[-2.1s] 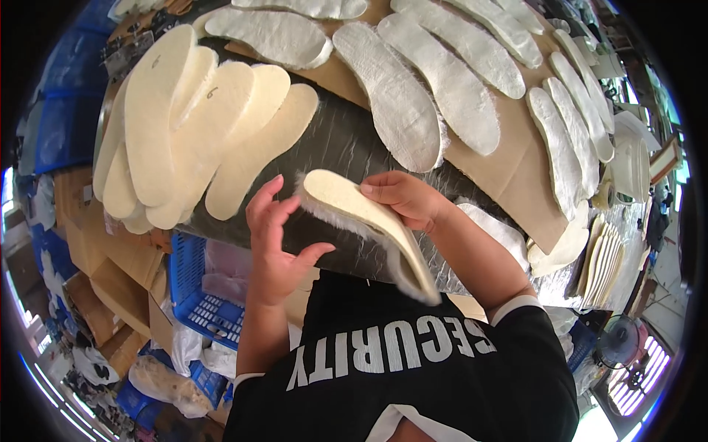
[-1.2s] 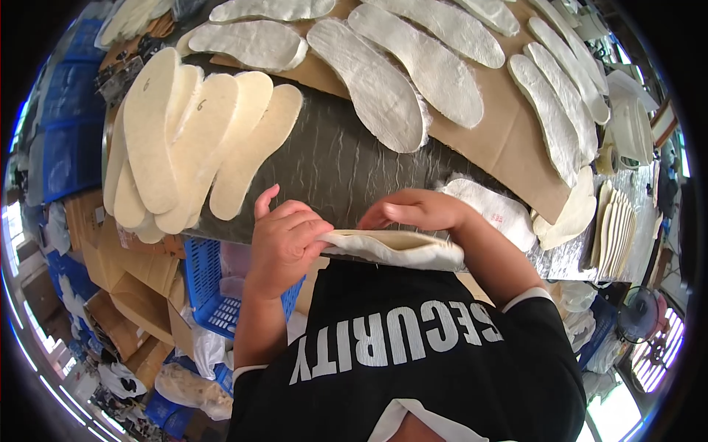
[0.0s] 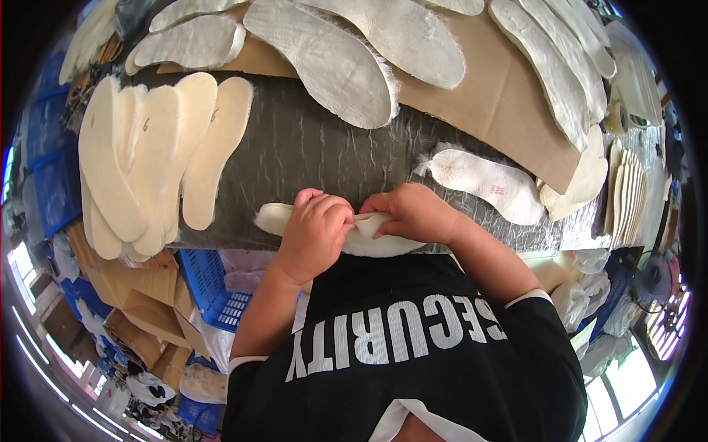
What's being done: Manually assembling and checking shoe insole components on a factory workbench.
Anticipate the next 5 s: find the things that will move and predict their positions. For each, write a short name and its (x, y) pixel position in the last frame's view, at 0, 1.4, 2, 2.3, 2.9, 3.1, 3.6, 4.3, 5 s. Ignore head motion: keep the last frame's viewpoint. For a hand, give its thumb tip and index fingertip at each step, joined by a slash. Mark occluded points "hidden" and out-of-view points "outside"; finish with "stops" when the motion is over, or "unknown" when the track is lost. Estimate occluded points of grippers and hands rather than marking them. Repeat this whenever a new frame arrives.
cream insole with white fur lining: (354, 230) (351, 228) (352, 229) (354, 229) (361, 230) (363, 230) (359, 201) (232, 176) hidden
left hand: (347, 225)/(343, 222) (338, 226)/(339, 224) (344, 227)/(339, 222) (347, 222)/(344, 218) (352, 223)/(350, 213) (343, 229)/(341, 208) (352, 217)/(337, 174) (233, 251)/(173, 222) (94, 189)/(95, 182)
right hand: (377, 238)/(366, 217) (379, 224)/(376, 213) (374, 222)/(376, 212) (376, 223)/(375, 213) (370, 226)/(369, 216) (372, 222)/(371, 215) (355, 235)/(349, 182) (405, 205)/(405, 178) (375, 192)/(382, 177)

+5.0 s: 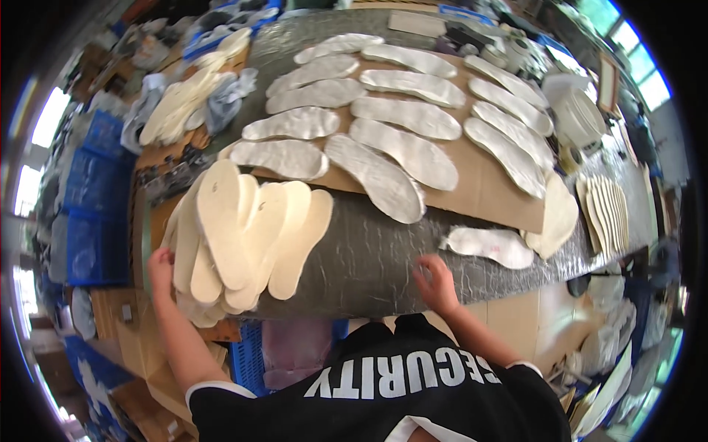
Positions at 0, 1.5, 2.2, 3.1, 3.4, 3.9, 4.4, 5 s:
white furry insole layer: (376, 177) (381, 263) (459, 268) stops
cream felt insole marked 6: hidden (556, 224) (556, 207) (588, 231) (624, 262) (604, 242) (481, 251) (432, 271)
plain cream felt insole: hidden hidden hidden (554, 229) (565, 235) (573, 245) stops
left hand: (166, 251)/(167, 246) (335, 251)/(338, 251) (506, 257)/(513, 241) (560, 223)/(557, 219) (550, 195)/(551, 191) (594, 219)/(588, 237) (451, 280)/(448, 244) (394, 282)/(414, 261)
right hand: (416, 273)/(420, 261) (515, 250)/(526, 242) (547, 232)/(546, 233) (601, 248)/(598, 240) (631, 283)/(633, 271) (579, 298)/(585, 299) (466, 306)/(468, 291) (452, 296)/(450, 279)

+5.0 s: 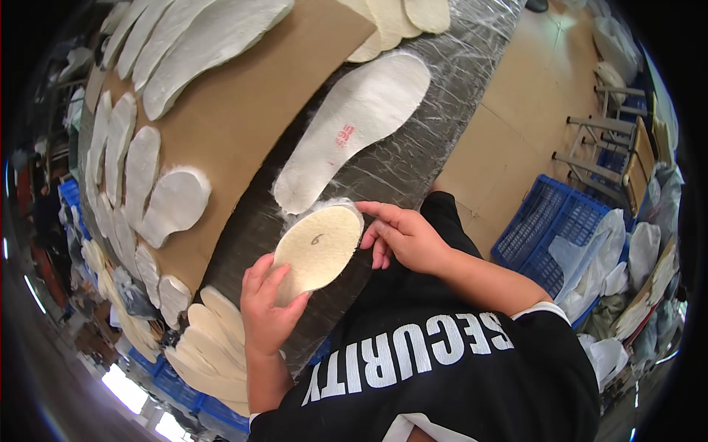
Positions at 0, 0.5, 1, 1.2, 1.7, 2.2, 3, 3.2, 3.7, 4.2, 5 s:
white furry insole layer: (337, 206) (337, 206) (337, 206) (337, 206) (337, 206) (337, 206) (337, 206) (305, 240) (306, 246) (305, 252) (286, 276)
cream felt insole marked 6: (310, 256) (307, 256) (307, 256) (308, 254) (310, 251) (310, 248) (322, 252) (317, 257) (315, 256) (318, 257) (297, 271)
right hand: (377, 226)/(357, 206) (371, 228)/(348, 217) (372, 230)/(348, 217) (372, 232)/(347, 214) (373, 233)/(347, 214) (372, 232)/(348, 211) (377, 267)/(345, 230) (386, 266)/(346, 228) (386, 276)/(341, 241) (366, 281)/(326, 243) (329, 300)/(280, 291)

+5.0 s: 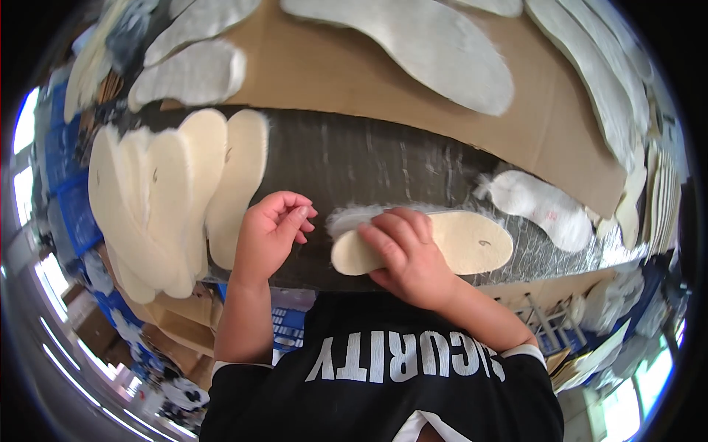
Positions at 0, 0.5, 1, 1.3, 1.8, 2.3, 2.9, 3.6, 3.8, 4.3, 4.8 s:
white furry insole layer: (371, 215) (364, 223) (364, 223) (367, 219) (368, 220) (367, 218) (356, 221) (362, 220) (382, 209) (377, 214) (430, 305)
cream felt insole marked 6: (423, 242) (412, 247) (415, 246) (420, 245) (420, 245) (422, 239) (419, 235) (419, 234) (415, 230) (412, 241) (434, 285)
left hand: (307, 213)/(315, 209) (342, 232)/(344, 230) (343, 229)/(343, 230) (351, 233)/(354, 237) (354, 239)/(359, 241) (347, 241)/(344, 239) (345, 237)/(337, 236) (365, 240)/(361, 232) (354, 236)/(348, 231) (338, 224)/(335, 207) (381, 292)/(382, 256)
right hand: (377, 272)/(362, 227) (389, 274)/(376, 219) (393, 272)/(380, 220) (395, 269)/(383, 218) (394, 269)/(382, 218) (389, 257)/(379, 215) (364, 233)/(368, 211) (372, 229)/(375, 211) (392, 229)/(392, 196) (389, 223)/(392, 217) (376, 241)/(366, 257)

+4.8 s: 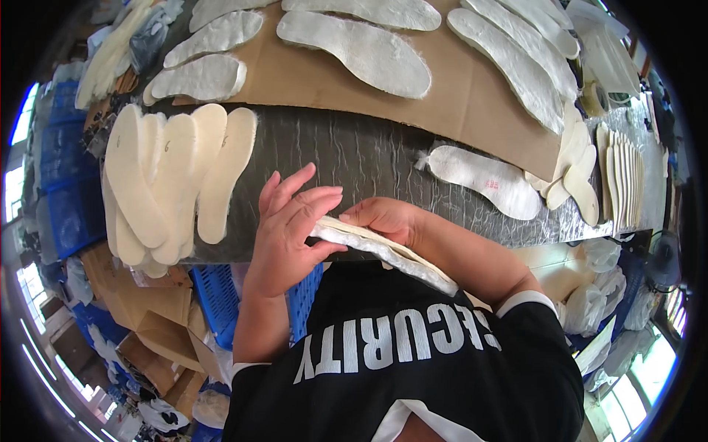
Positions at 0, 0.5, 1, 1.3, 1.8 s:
white furry insole layer: (382, 252) (374, 261) (381, 260) (371, 229) (366, 219)
left hand: (340, 244)/(335, 198) (324, 251)/(320, 241) (352, 248)/(345, 236) (348, 232)/(340, 212) (361, 247)/(359, 199)
right hand: (338, 214)/(329, 229) (399, 266)/(381, 236) (383, 248)/(389, 240) (380, 236)/(384, 207) (375, 258)/(374, 197)

